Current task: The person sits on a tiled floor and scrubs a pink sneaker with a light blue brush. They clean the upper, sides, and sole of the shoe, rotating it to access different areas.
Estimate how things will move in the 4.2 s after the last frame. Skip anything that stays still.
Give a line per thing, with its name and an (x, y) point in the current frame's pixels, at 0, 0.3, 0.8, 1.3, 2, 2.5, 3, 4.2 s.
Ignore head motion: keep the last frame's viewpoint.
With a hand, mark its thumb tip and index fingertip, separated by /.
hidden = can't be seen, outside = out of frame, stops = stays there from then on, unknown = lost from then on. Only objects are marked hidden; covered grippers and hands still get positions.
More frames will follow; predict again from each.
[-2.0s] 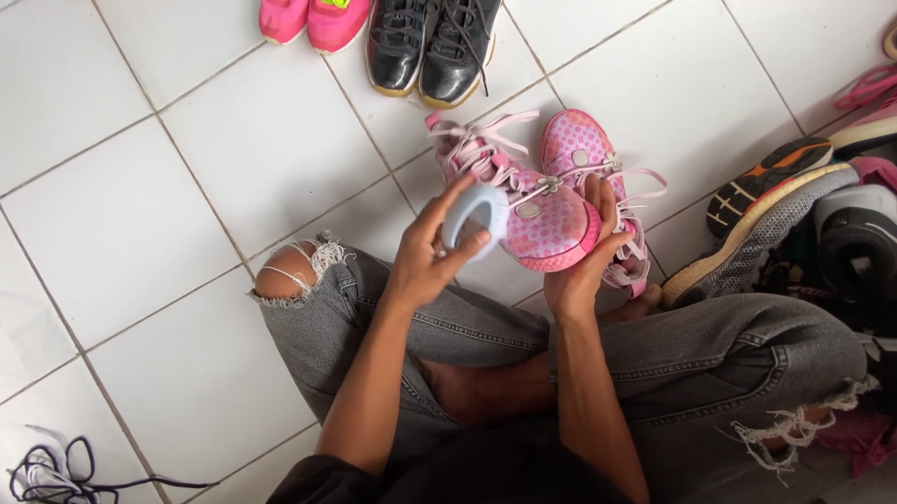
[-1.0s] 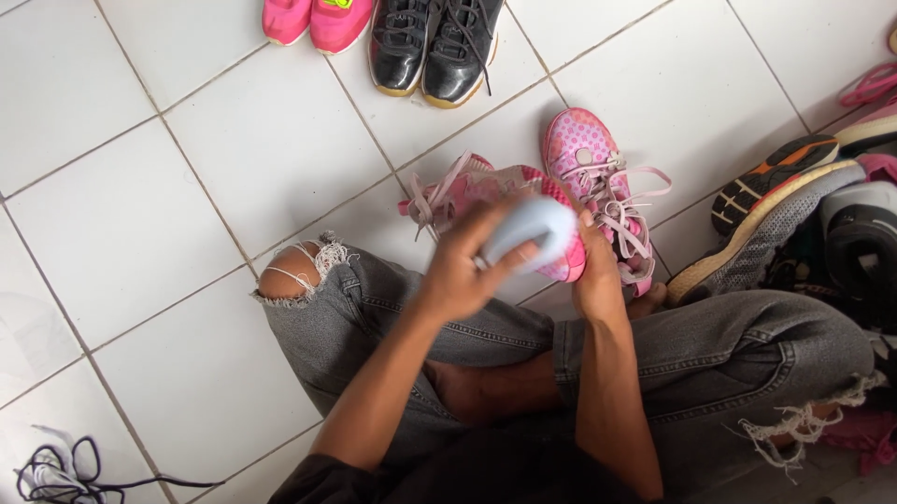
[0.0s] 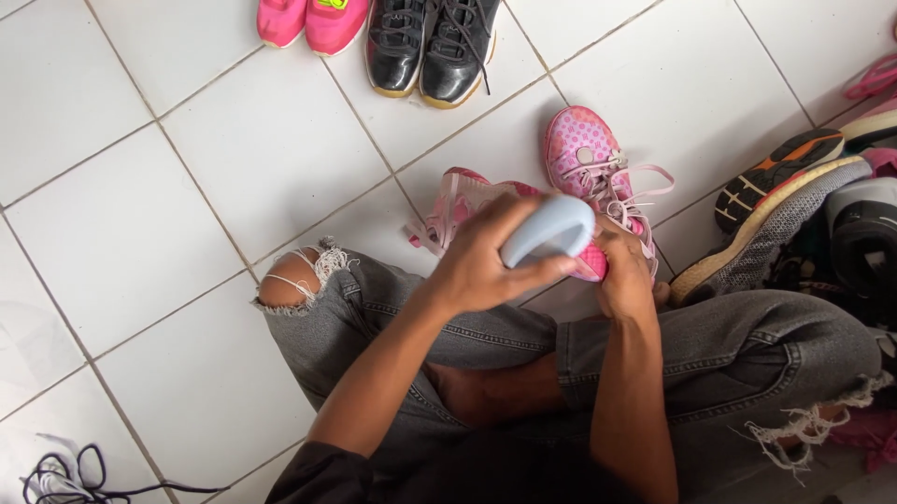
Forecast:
pink patterned sneaker: (505, 210) (514, 218) (538, 230) (509, 213) (517, 259) (503, 256) (498, 260) (582, 182)
light blue scrub brush: (549, 234) (544, 228) (516, 201) (561, 241) (504, 211) (471, 190) (479, 190) (493, 204)
left hand: (564, 269)/(554, 205) (555, 265)/(549, 194) (538, 221)/(522, 170) (572, 265)/(569, 205) (519, 241)/(508, 194) (489, 204)/(475, 183) (498, 198)/(480, 179) (495, 221)/(464, 161)
right hand: (596, 227)/(569, 207) (595, 235)/(570, 209) (611, 229)/(580, 210) (606, 218)/(575, 207) (562, 223)/(523, 244) (546, 224)/(504, 247) (533, 223)/(488, 235) (569, 253)/(598, 197)

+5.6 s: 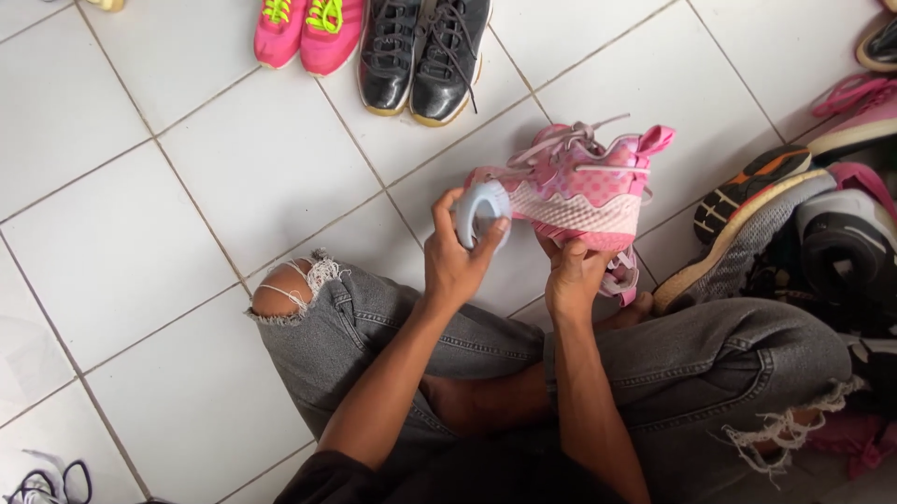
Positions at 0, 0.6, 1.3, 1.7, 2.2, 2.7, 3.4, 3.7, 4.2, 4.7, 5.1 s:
pink patterned sneaker: (572, 189) (578, 186) (579, 186) (554, 196) (542, 195) (521, 195) (505, 200) (496, 197) (518, 211) (526, 214) (517, 216)
light blue scrub brush: (482, 214) (484, 211) (504, 224) (489, 220) (489, 228) (510, 269) (467, 215) (445, 212) (485, 234) (478, 211) (467, 210)
left hand: (504, 223)/(461, 191) (501, 221)/(464, 179) (520, 233)/(495, 180) (502, 227)/(482, 177) (503, 251)/(493, 187) (520, 297)/(527, 242) (485, 228)/(475, 178) (453, 218)/(448, 182) (496, 252)/(474, 198) (493, 221)/(469, 187) (485, 213)/(460, 183)
right hand: (582, 252)/(604, 207) (581, 237)/(622, 206) (581, 243)/(621, 209) (544, 264)/(585, 219) (534, 264)/(578, 217) (521, 273)/(569, 204) (498, 272)/(543, 205) (562, 242)/(537, 197) (569, 227)/(540, 217) (579, 228)/(553, 217) (574, 225)/(551, 212)

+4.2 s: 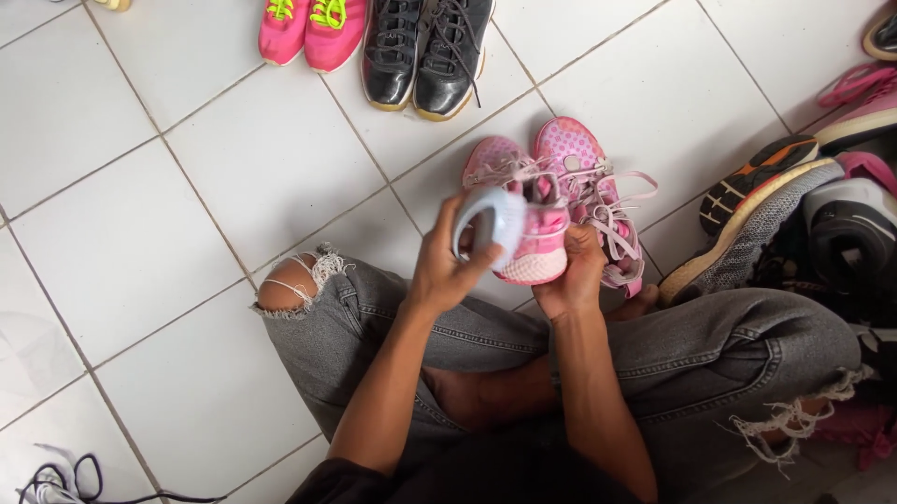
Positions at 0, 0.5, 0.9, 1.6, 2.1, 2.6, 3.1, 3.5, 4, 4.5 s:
pink patterned sneaker: (521, 204) (529, 208) (521, 210) (513, 197) (508, 196) (585, 181) (598, 183) (619, 184) (617, 220) (623, 219)
light blue scrub brush: (489, 227) (482, 205) (471, 204) (503, 241) (451, 218) (465, 230) (464, 212) (478, 216) (460, 206) (489, 233)
left hand: (501, 244)/(478, 192) (497, 214)/(473, 181) (489, 207)/(464, 177) (517, 268)/(493, 210) (461, 219)/(445, 186) (469, 244)/(458, 197) (489, 228)/(452, 183) (501, 235)/(467, 186) (481, 219)/(442, 177) (509, 258)/(483, 203)
right hand: (573, 220)/(544, 211) (583, 221)/(556, 211) (578, 219)/(554, 206) (562, 214)/(541, 206) (548, 220)/(539, 198) (567, 226)/(549, 200) (555, 218)/(550, 196) (550, 221)/(556, 198) (516, 245)/(533, 212) (513, 248)/(521, 220)

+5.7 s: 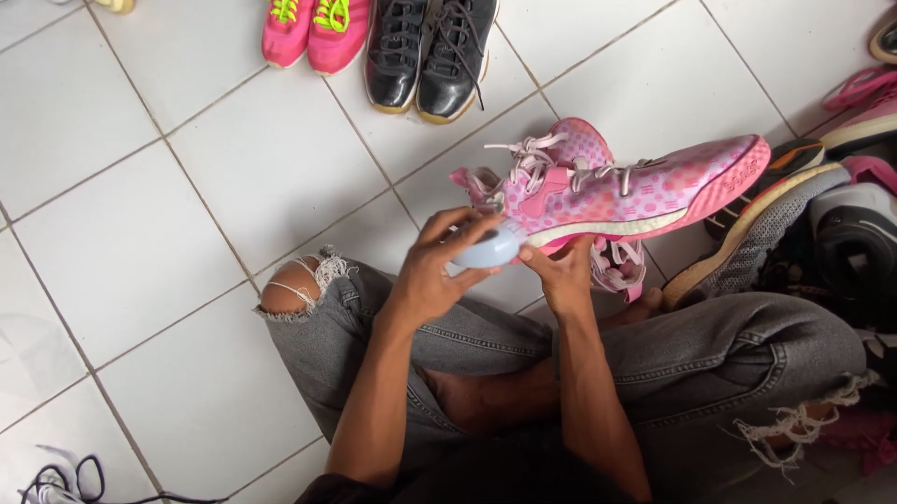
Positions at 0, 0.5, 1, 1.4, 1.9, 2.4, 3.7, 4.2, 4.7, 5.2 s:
pink patterned sneaker: (617, 196) (615, 216) (593, 227) (593, 229) (588, 238) (574, 231) (547, 216) (551, 202) stops
light blue scrub brush: (488, 244) (476, 240) (507, 261) (512, 254) (472, 216) (497, 236) (484, 221) (495, 216) (499, 219) (508, 229)
left hand: (496, 276)/(497, 217) (490, 269)/(490, 210) (516, 292)/(526, 237) (512, 287)/(528, 237) (494, 229)/(464, 175) (511, 258)/(501, 204) (499, 224)/(472, 173) (510, 236)/(482, 185) (502, 243)/(497, 202) (505, 252)/(502, 220)
right hand: (524, 249)/(568, 210) (518, 264)/(531, 260) (517, 259)/(523, 231) (520, 254)/(522, 234) (512, 261)/(518, 239) (514, 249)/(521, 231) (587, 264)/(616, 186) (612, 248)/(613, 196) (611, 236)/(621, 201) (607, 240)/(618, 203)

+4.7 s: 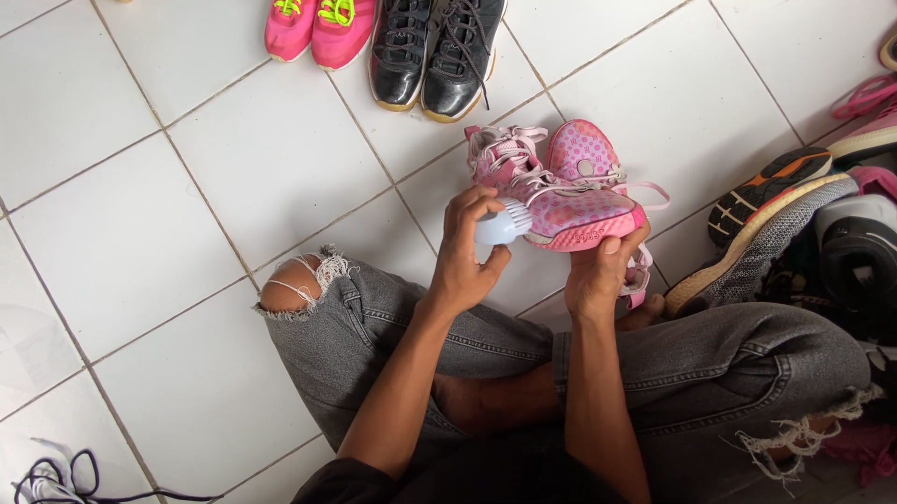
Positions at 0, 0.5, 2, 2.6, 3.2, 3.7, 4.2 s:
pink patterned sneaker: (555, 200) (553, 200) (511, 223) (523, 237) (519, 233) stops
light blue scrub brush: (502, 221) (511, 231) (542, 247) (463, 213) (465, 207) (485, 212) (491, 196)
left hand: (504, 245)/(500, 203) (507, 254)/(505, 222) (556, 273)/(552, 209) (489, 228)/(462, 172) (481, 222)/(457, 174) (501, 225)/(480, 175) (511, 207)/(495, 153)
right hand: (615, 241)/(625, 204) (611, 245)/(622, 206) (595, 255)/(581, 188) (602, 248)/(587, 186) (608, 231)/(562, 193) (561, 252)/(532, 228) (562, 251)/(536, 223)

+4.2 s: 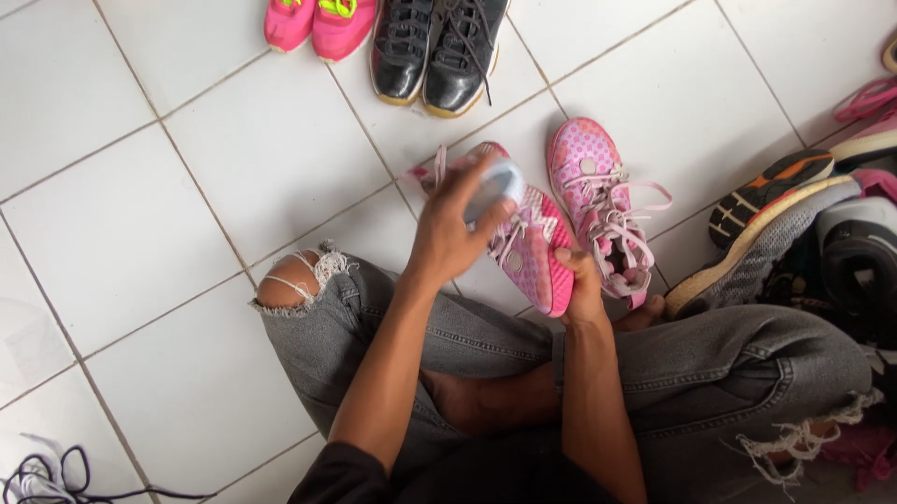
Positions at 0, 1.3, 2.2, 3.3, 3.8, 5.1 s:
pink patterned sneaker: (516, 235) (503, 250) (526, 201) (557, 209) (550, 208) (538, 219)
light blue scrub brush: (493, 192) (475, 185) (450, 191) (505, 218) (486, 199) (496, 178)
left hand: (513, 203)/(498, 148) (489, 196)/(477, 150) (460, 187)/(438, 155) (519, 228)/(494, 177) (501, 202)/(472, 156) (517, 184)/(495, 125)
right hand: (563, 248)/(537, 220) (530, 284)/(513, 210) (578, 213)/(611, 193) (653, 209)/(605, 164) (647, 200)/(594, 160) (625, 210)/(564, 175)

